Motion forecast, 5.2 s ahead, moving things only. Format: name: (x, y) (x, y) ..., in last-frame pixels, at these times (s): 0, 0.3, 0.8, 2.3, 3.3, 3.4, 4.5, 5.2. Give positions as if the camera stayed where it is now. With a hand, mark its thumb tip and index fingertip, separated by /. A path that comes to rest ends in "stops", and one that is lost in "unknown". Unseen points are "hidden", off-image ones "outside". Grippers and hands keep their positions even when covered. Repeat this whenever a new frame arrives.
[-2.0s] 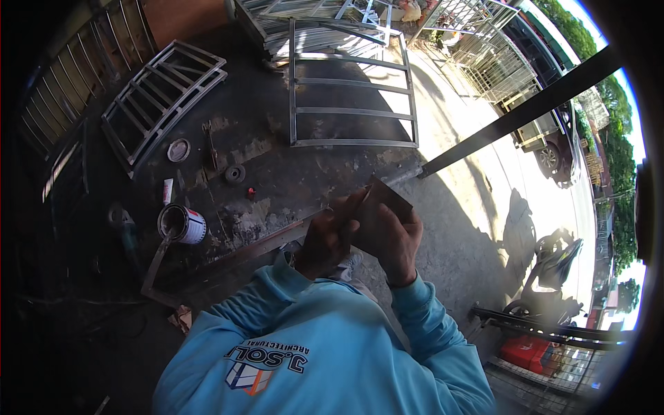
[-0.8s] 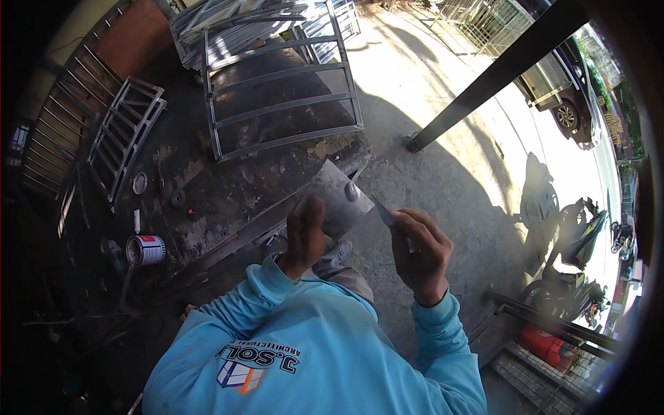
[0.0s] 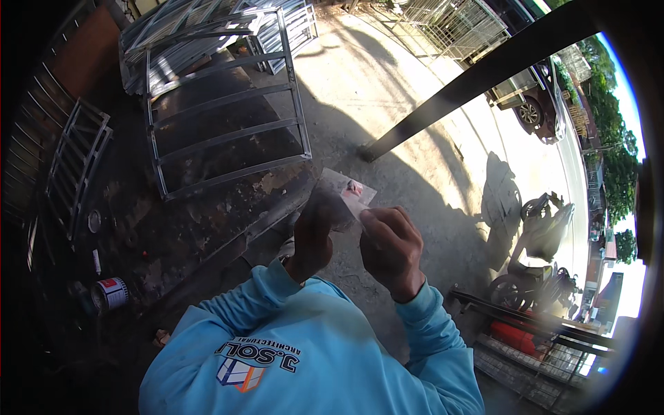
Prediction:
rectangular metal putty scraper: (341, 200) (349, 162) (364, 135) (378, 184) (379, 182) (377, 183) (315, 230) (316, 223)
rectangular metal putty scraper: (359, 212) (378, 159) (385, 132) (413, 167) (396, 152) (393, 151) (341, 162) (340, 162)
left hand: (328, 210)/(340, 194) (328, 170)/(342, 157) (354, 135)/(362, 130) (363, 175)/(375, 167) (382, 181)/(367, 161) (385, 184)/(368, 162) (314, 228)/(306, 222) (312, 221)/(307, 215)
right hand: (370, 226)/(367, 213) (385, 178)/(384, 162) (396, 149)/(395, 130) (424, 177)/(421, 169) (403, 161)/(396, 157) (400, 161)/(394, 157) (336, 154)/(336, 150) (337, 152)/(339, 149)

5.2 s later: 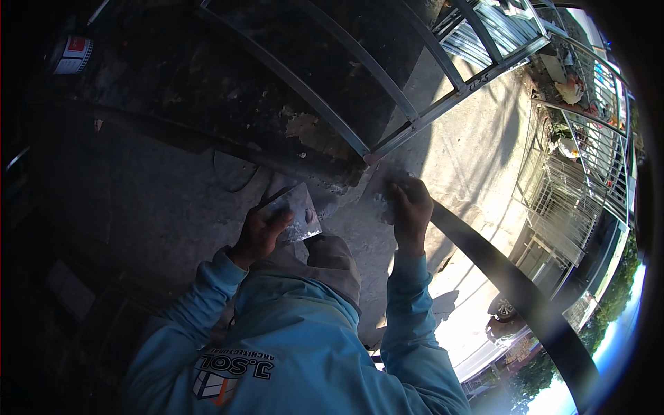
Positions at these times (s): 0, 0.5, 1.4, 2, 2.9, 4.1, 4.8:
rectangular metal putty scraper: (292, 215) (314, 223) (332, 220) (310, 211) (312, 207) (315, 209) (309, 203)
rectangular metal putty scraper: (383, 194) (373, 223) (393, 214) (380, 190) (379, 189) (396, 200) (376, 184)
left hand: (290, 212)/(294, 195) (316, 212)/(324, 199) (335, 218)/(347, 208) (309, 207)/(318, 195) (313, 199)/(327, 184) (318, 197)/(332, 183) (306, 193)/(318, 177)
right hand: (393, 185)/(399, 183) (380, 201)/(383, 193) (383, 211)/(386, 206) (396, 180)/(398, 179) (389, 182)/(391, 180) (407, 197)/(407, 191) (382, 175)/(383, 170)

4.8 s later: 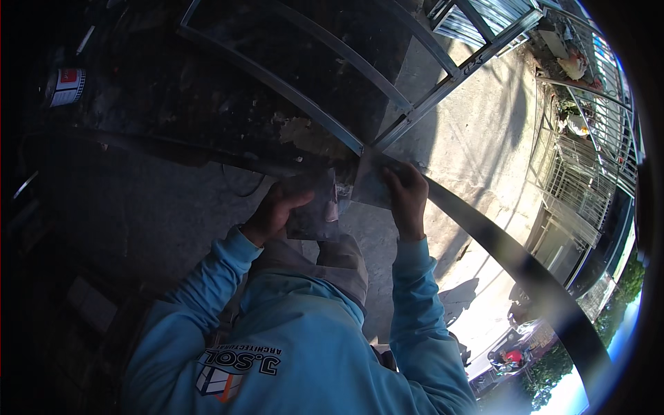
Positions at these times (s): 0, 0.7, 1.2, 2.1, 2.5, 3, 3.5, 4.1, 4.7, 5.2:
rectangular metal putty scraper: (312, 205) (332, 235) (318, 213) (336, 235) (321, 224) (333, 245) (314, 236) (311, 232) (323, 233) (311, 224)
rectangular metal putty scraper: (379, 181) (387, 239) (376, 220) (373, 240) (385, 230) (376, 212) (374, 172) (392, 183) (390, 226) (385, 192)
left hand: (308, 196)/(320, 179) (331, 221)/(350, 213) (316, 200)/(330, 184) (334, 221)/(351, 211) (311, 223)/(316, 207) (335, 242)/(340, 235) (317, 230)/(323, 226) (314, 226)/(319, 220) (327, 226)/(338, 212) (308, 214)/(321, 198)
right hand: (384, 171)/(385, 165) (390, 223)/(390, 218) (385, 224)/(389, 215) (376, 251)/(380, 244) (392, 239)/(397, 234) (380, 216)/(384, 206) (380, 162)/(384, 156) (385, 177)/(390, 174) (397, 207)/(403, 199) (389, 183)/(396, 183)

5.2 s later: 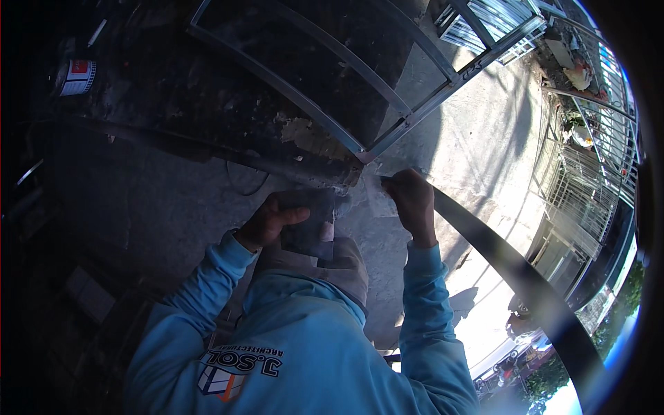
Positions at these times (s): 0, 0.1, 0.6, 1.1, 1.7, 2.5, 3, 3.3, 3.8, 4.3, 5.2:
rectangular metal putty scraper: (308, 222) (307, 221) (308, 217) (330, 222) (319, 187) (328, 195) (314, 199) (309, 198) (310, 200) (315, 200) (328, 177)
rectangular metal putty scraper: (383, 194) (384, 191) (401, 195) (404, 227) (372, 202) (364, 199) (384, 190) (377, 185) (377, 185) (391, 195) (374, 199)
left hand: (306, 212)/(320, 198) (303, 211)/(318, 196) (308, 208)/(322, 195) (333, 210)/(349, 198) (323, 180)/(337, 164) (335, 184)/(341, 178) (318, 189)/(324, 166) (311, 187)/(316, 165) (311, 189)/(315, 166) (314, 193)/(320, 172) (318, 155)/(334, 151)
right hand: (387, 185)/(394, 186) (386, 181)/(393, 181) (409, 181)/(414, 183) (411, 217)/(415, 210) (384, 218)/(382, 213) (377, 214)/(370, 208) (393, 177)/(393, 174) (385, 172)/(384, 170) (385, 172)/(385, 171) (402, 180)/(400, 178) (384, 214)/(382, 207)

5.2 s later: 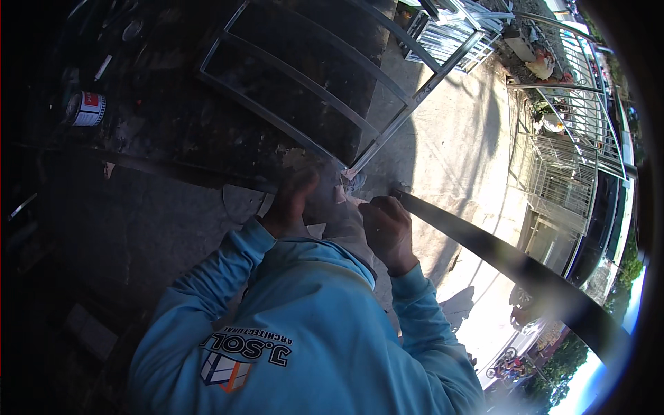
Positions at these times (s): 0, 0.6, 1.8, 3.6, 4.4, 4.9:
rectangular metal putty scraper: (322, 192) (321, 202) (343, 200) (316, 197) (345, 203) (354, 187)
rectangular metal putty scraper: (359, 203) (391, 174) (391, 197) (368, 127) (370, 207) (404, 184)
left hand: (313, 175)/(324, 172) (322, 188)/(325, 185) (342, 195)/(351, 187) (311, 183)/(325, 172) (342, 184)/(363, 184) (352, 172)/(357, 167)
right hand: (368, 214)/(365, 208) (400, 166)/(397, 167) (391, 188)/(390, 186) (364, 125)/(365, 123) (373, 229)/(369, 218) (412, 189)/(412, 183)

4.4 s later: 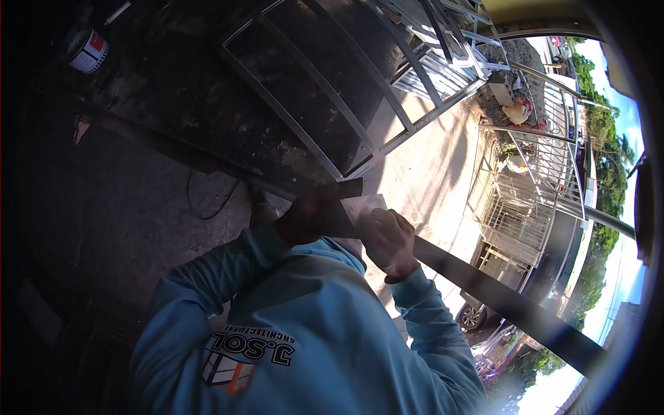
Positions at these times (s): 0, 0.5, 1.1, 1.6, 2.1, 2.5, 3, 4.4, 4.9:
rectangular metal putty scraper: (336, 207) (345, 194) (328, 185) (346, 189) (349, 203) (325, 198) (327, 191) (317, 185) (335, 193)
rectangular metal putty scraper: (364, 214) (393, 198) (389, 152) (379, 196) (377, 192) (382, 182) (384, 177) (396, 171) (393, 193)
left hand: (336, 190)/(355, 193) (348, 179)/(350, 176) (327, 169)/(331, 165) (345, 166)/(363, 169) (359, 188)/(362, 184) (329, 184)/(327, 174) (332, 175)/(330, 171) (315, 168)/(320, 162) (331, 167)/(342, 168)
right hand: (364, 234)/(363, 223) (398, 203)/(400, 198) (387, 133)/(385, 133) (382, 210)/(379, 203) (382, 204)/(384, 199) (387, 175)/(383, 170) (388, 171)/(386, 164) (400, 163)/(396, 155) (396, 185)/(390, 177)

